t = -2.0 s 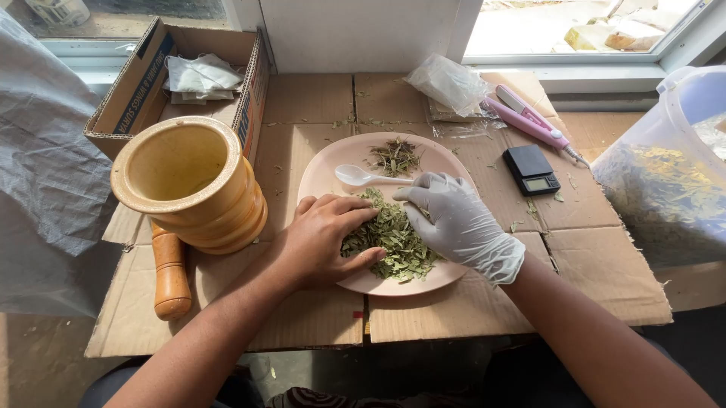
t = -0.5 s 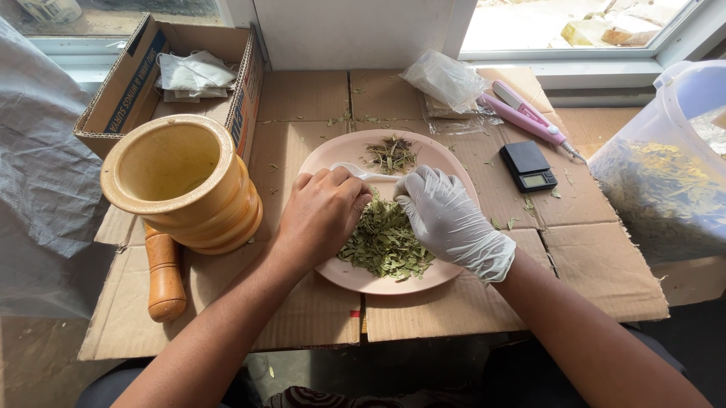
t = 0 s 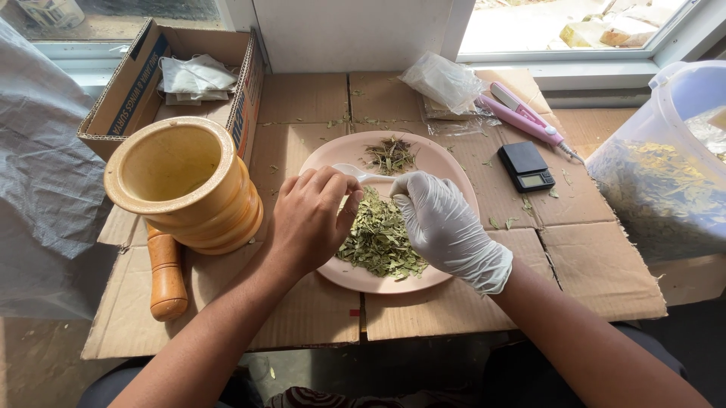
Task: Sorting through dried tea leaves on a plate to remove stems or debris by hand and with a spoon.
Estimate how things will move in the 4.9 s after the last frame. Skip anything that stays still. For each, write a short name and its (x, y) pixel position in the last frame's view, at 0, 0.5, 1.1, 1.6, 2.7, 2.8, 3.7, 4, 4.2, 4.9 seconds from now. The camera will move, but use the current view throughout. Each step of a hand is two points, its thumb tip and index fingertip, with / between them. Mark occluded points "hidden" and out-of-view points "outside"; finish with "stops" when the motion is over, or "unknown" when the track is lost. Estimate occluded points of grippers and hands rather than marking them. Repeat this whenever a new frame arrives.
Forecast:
pile of dried green tea leaves: (380, 237) (380, 237) (380, 237) (380, 237) (397, 235) (396, 236) (398, 236) (394, 227) (392, 227) (386, 230)
left hand: (356, 193)/(353, 193) (373, 206)/(366, 203) (363, 204)/(361, 204) (363, 205)/(363, 203) (387, 263)/(377, 201) (386, 264)/(377, 203) (407, 273)/(385, 193) (391, 254)/(381, 193) (385, 245)/(381, 212) (376, 232)/(380, 219)
right hand: (400, 195)/(398, 199) (395, 201)/(395, 202) (391, 206)/(383, 187) (385, 202)/(382, 197) (439, 202)/(404, 190) (440, 207)/(402, 190) (419, 258)/(404, 228) (415, 239)/(405, 226) (415, 228)/(403, 219) (407, 226)/(395, 219)

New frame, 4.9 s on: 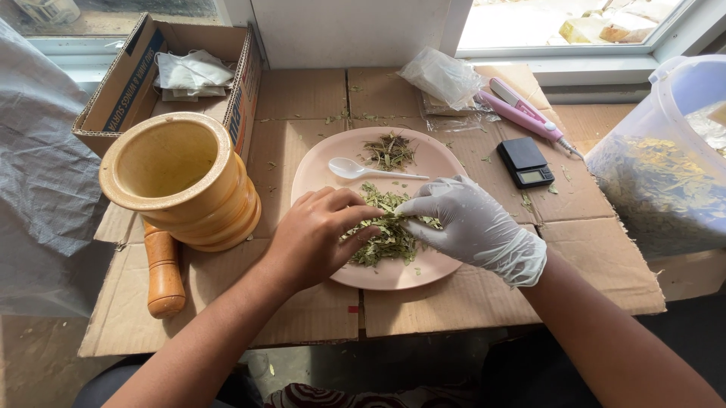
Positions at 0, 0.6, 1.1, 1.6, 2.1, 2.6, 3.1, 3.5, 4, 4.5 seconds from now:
left hand: (374, 229)/(378, 216) (376, 228)/(377, 223) (370, 214)/(369, 214) (360, 208)/(363, 206) (341, 226)/(346, 213) (323, 227)/(333, 219) (338, 229)/(339, 221) (336, 224)/(337, 222) (336, 226)/(334, 224) (351, 225)/(351, 218)
right hand: (405, 223)/(393, 216) (401, 228)/(386, 221) (394, 223)/(383, 204) (400, 206)/(395, 200) (407, 216)/(399, 207) (420, 232)/(402, 214) (418, 218)/(402, 209) (419, 215)/(401, 201) (420, 238)/(412, 232) (410, 226)/(416, 221)

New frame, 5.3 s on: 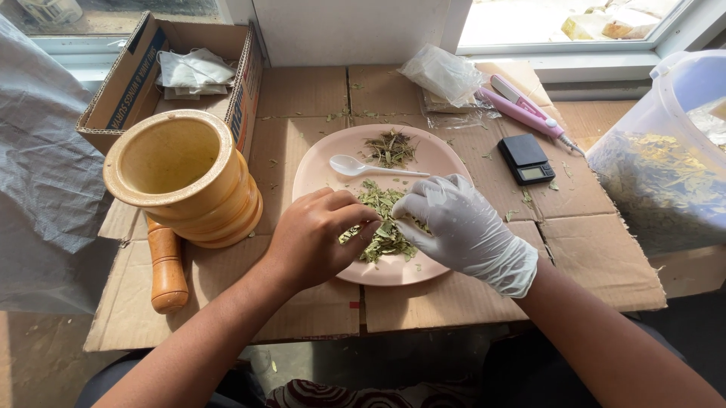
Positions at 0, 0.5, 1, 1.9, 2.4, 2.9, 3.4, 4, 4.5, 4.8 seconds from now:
left hand: (374, 224)/(375, 221) (374, 222)/(377, 220) (371, 219)/(367, 215) (354, 242)/(353, 196) (355, 240)/(357, 210) (354, 238)/(356, 209) (357, 230)/(364, 206) stops
right hand: (397, 221)/(404, 218) (391, 220)/(388, 216) (398, 200)/(396, 197) (441, 218)/(423, 193) (420, 214)/(406, 202) (419, 210)/(411, 205) (403, 212)/(394, 198) (394, 211)/(386, 207) (405, 173)/(397, 167) (409, 160)/(400, 130)

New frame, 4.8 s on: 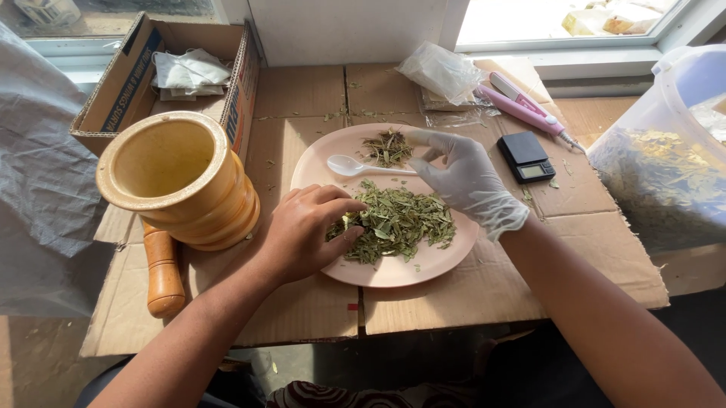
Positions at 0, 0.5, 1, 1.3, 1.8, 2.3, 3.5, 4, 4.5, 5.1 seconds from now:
left hand: (356, 231)/(363, 208) (352, 247)/(351, 206) (353, 236)/(361, 218) (349, 230)/(357, 215) (355, 230)/(361, 210) (355, 228)/(358, 209) (376, 229)/(381, 224) (364, 224)/(371, 208) (347, 223)/(358, 200) (363, 247)/(363, 202)
right hand: (405, 159)/(396, 129) (452, 238)/(426, 203) (416, 220)/(402, 209) (418, 205)/(399, 190) (419, 250)/(416, 249) (420, 248)/(420, 241) (392, 231)/(392, 222) (403, 209)/(402, 197) (399, 145)/(401, 123) (390, 251)/(380, 195)

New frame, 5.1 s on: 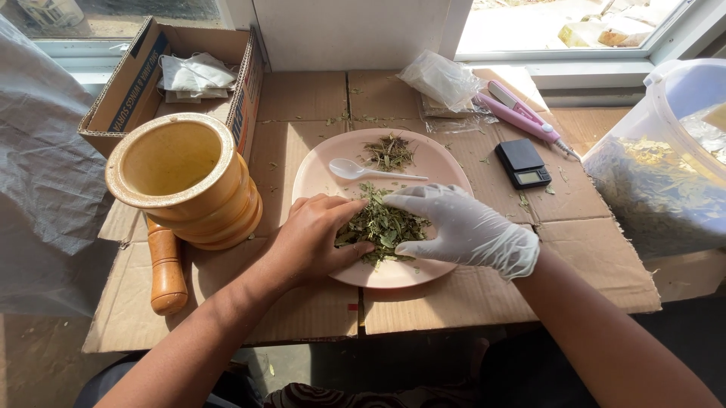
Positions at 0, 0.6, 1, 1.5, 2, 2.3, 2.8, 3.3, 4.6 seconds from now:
left hand: (364, 249)/(364, 205) (357, 219)/(361, 194) (359, 209)/(360, 192) (361, 205)/(360, 191) (361, 226)/(363, 192) (334, 253)/(335, 207) (350, 243)/(353, 215) (372, 238)/(366, 215) (370, 208)/(377, 203)
right hand: (391, 252)/(382, 198) (399, 204)/(383, 184) (404, 192)/(392, 169) (415, 208)/(399, 185) (406, 206)/(393, 181) (416, 213)/(397, 186) (416, 219)/(394, 203) (388, 231)/(379, 207) (387, 214)/(384, 210)

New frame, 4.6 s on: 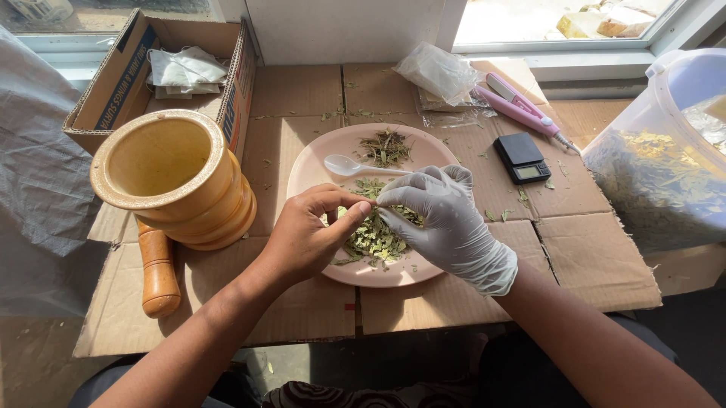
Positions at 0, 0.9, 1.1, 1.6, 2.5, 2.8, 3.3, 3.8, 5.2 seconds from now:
left hand: (366, 205)/(373, 200) (355, 218)/(359, 201) (357, 228)/(360, 205) (356, 236)/(363, 214) (349, 234)/(352, 204) (349, 234)/(352, 204) (348, 233)/(350, 203) (358, 261)/(345, 192) (341, 208)/(351, 194)
right hand: (383, 211)/(381, 207) (395, 153)/(392, 152) (395, 145)/(397, 138) (394, 198)/(376, 183) (391, 211)/(382, 205) (391, 204)/(384, 200) (395, 147)/(394, 119) (369, 214)/(352, 186) (388, 192)/(377, 173)

